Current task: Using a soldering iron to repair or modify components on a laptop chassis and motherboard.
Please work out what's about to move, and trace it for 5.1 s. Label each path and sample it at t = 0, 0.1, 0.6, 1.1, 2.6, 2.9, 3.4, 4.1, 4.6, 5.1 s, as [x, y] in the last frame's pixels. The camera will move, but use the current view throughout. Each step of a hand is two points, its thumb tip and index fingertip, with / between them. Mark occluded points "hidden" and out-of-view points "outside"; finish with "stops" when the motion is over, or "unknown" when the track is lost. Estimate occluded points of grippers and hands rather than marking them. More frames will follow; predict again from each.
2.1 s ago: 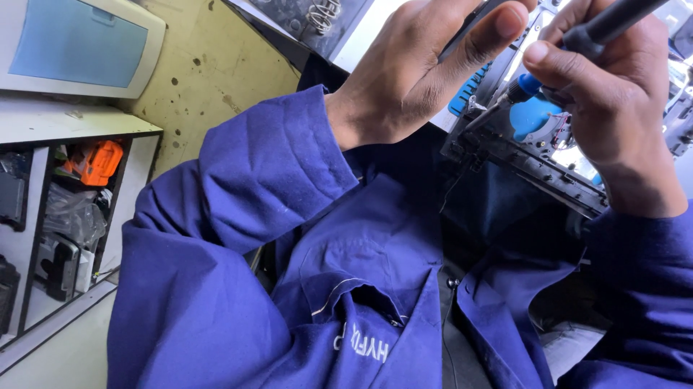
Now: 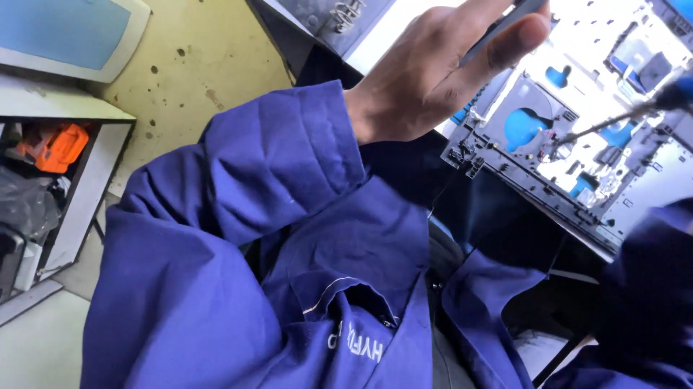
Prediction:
blue and black soldering iron: [678, 95] [636, 65] [542, 72] [542, 75] [540, 78] [543, 81] [572, 114] [611, 158] [582, 151] [587, 155]
black tweezers: [500, 30] [496, 29] [490, 35] [492, 37] [484, 43] [483, 44] hidden hidden [505, 31] [501, 32]
left hand: [530, 35]/[537, 36] [525, 33]/[509, 51] [519, 42]/[553, 22] [522, 40]/[551, 30] [519, 48]/[539, 45] [520, 49]/[543, 45] unknown
right hand: outside/[681, 73] [662, 36]/[649, 85] [534, 42]/[552, 34] [535, 46]/[550, 40] [534, 56]/[554, 34] [538, 57]/[553, 43] unknown

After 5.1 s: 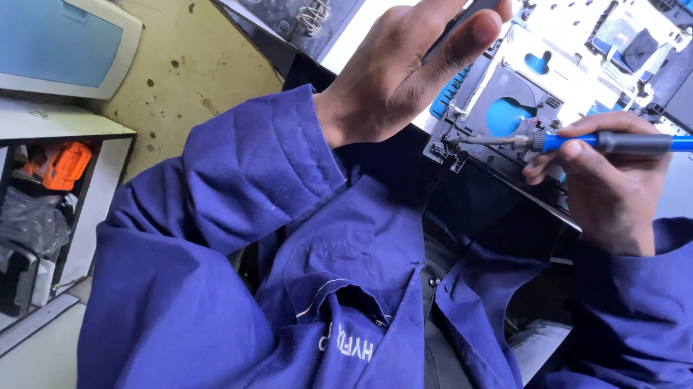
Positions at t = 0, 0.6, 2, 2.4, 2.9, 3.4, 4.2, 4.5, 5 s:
black tweezers: [460, 22] [454, 28] [455, 31] [452, 33] [453, 37] [452, 39] stops
left hand: [482, 29]/[507, 23] [480, 30]/[499, 42] [488, 28]/[496, 46] [488, 30]/[488, 48] [488, 33]/[484, 50] [489, 33]/[488, 47] [491, 34]/[482, 48] stops

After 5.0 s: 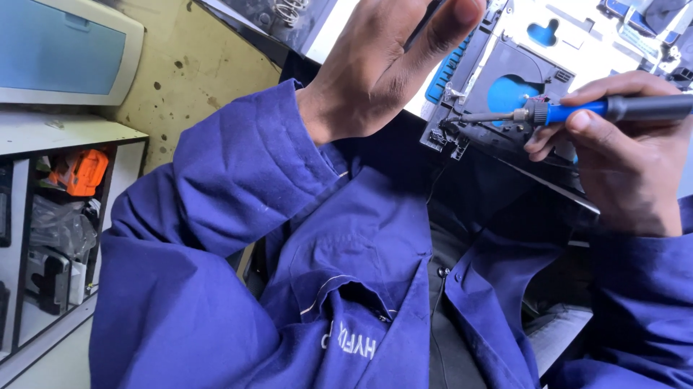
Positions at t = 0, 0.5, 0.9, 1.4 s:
right hand: [570, 117]/[570, 99] [570, 113]/[567, 96] [575, 108]/[571, 92] [579, 104]/[574, 89]

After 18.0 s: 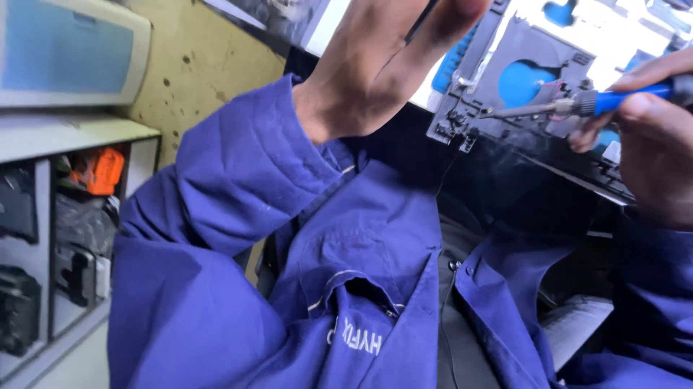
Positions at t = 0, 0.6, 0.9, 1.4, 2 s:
blue and black soldering iron: [624, 99] [648, 168] [636, 167] [622, 165] [620, 167]
black tweezers: hidden [464, 43] [459, 50] [457, 55] [461, 57]
right hand: [630, 104]/[618, 85] [671, 161]/[666, 139] [651, 154]/[649, 132] [632, 155]/[631, 130] [628, 153]/[629, 131]

